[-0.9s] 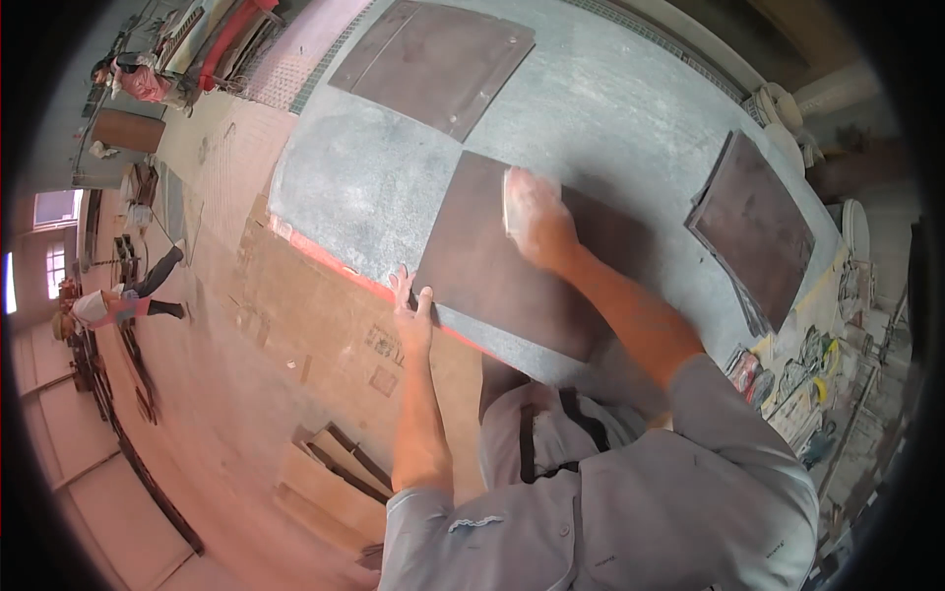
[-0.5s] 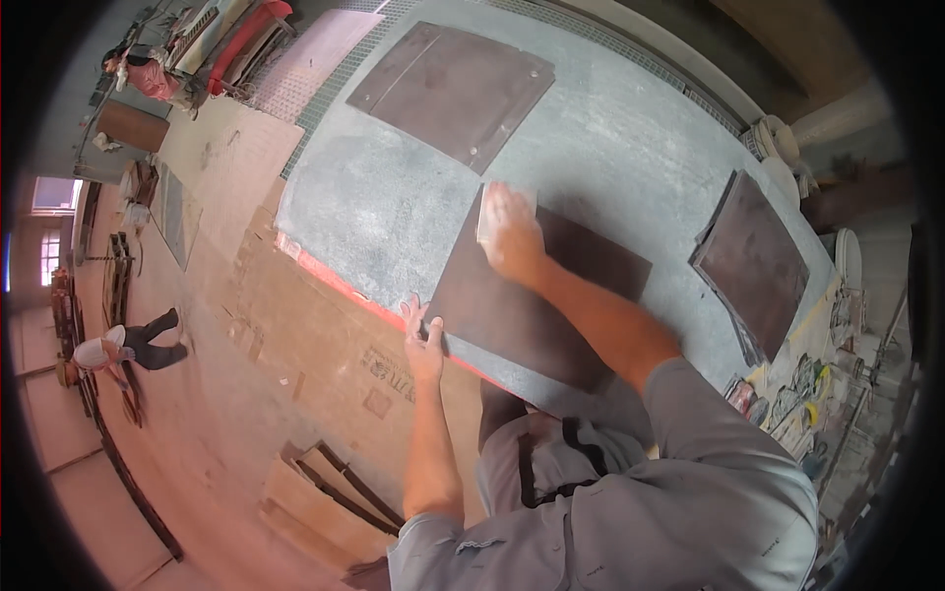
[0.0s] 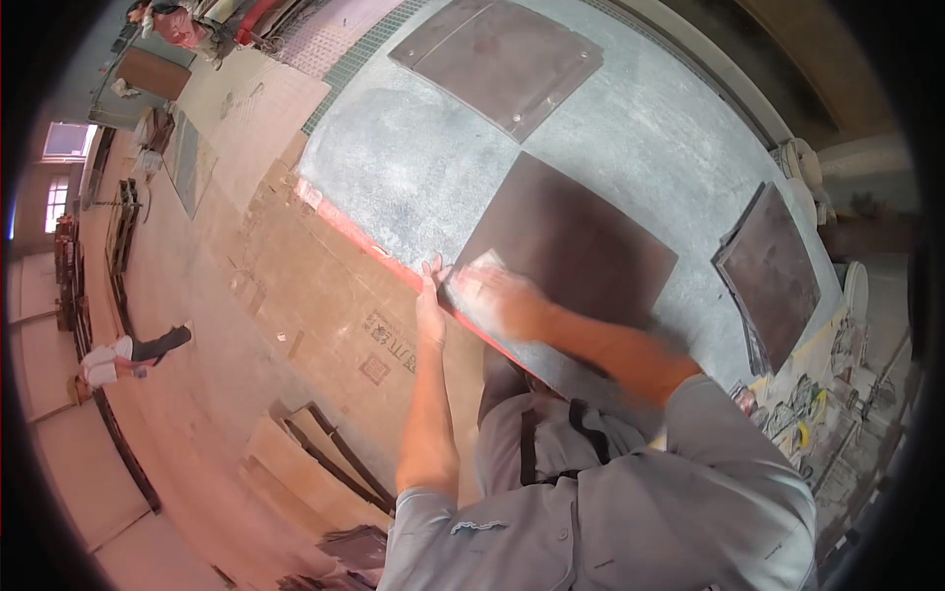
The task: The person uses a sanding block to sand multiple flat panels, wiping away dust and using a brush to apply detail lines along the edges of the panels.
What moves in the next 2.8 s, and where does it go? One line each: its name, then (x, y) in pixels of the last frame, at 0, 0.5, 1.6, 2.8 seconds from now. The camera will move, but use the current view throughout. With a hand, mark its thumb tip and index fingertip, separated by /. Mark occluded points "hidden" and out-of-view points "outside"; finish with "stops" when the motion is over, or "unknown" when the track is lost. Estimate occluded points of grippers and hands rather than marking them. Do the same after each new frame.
white sanding block: (480, 285) (533, 280) (582, 311) (700, 357)
flat dark brown panel: (561, 259) (565, 260) (563, 267) (600, 306)
left hand: (430, 272)/(444, 260) (456, 285)/(452, 263) (446, 284)/(443, 263) (458, 280)/(455, 271)
right hand: (488, 291)/(471, 262) (527, 293)/(518, 263) (578, 317)/(578, 290) (738, 356)/(702, 338)

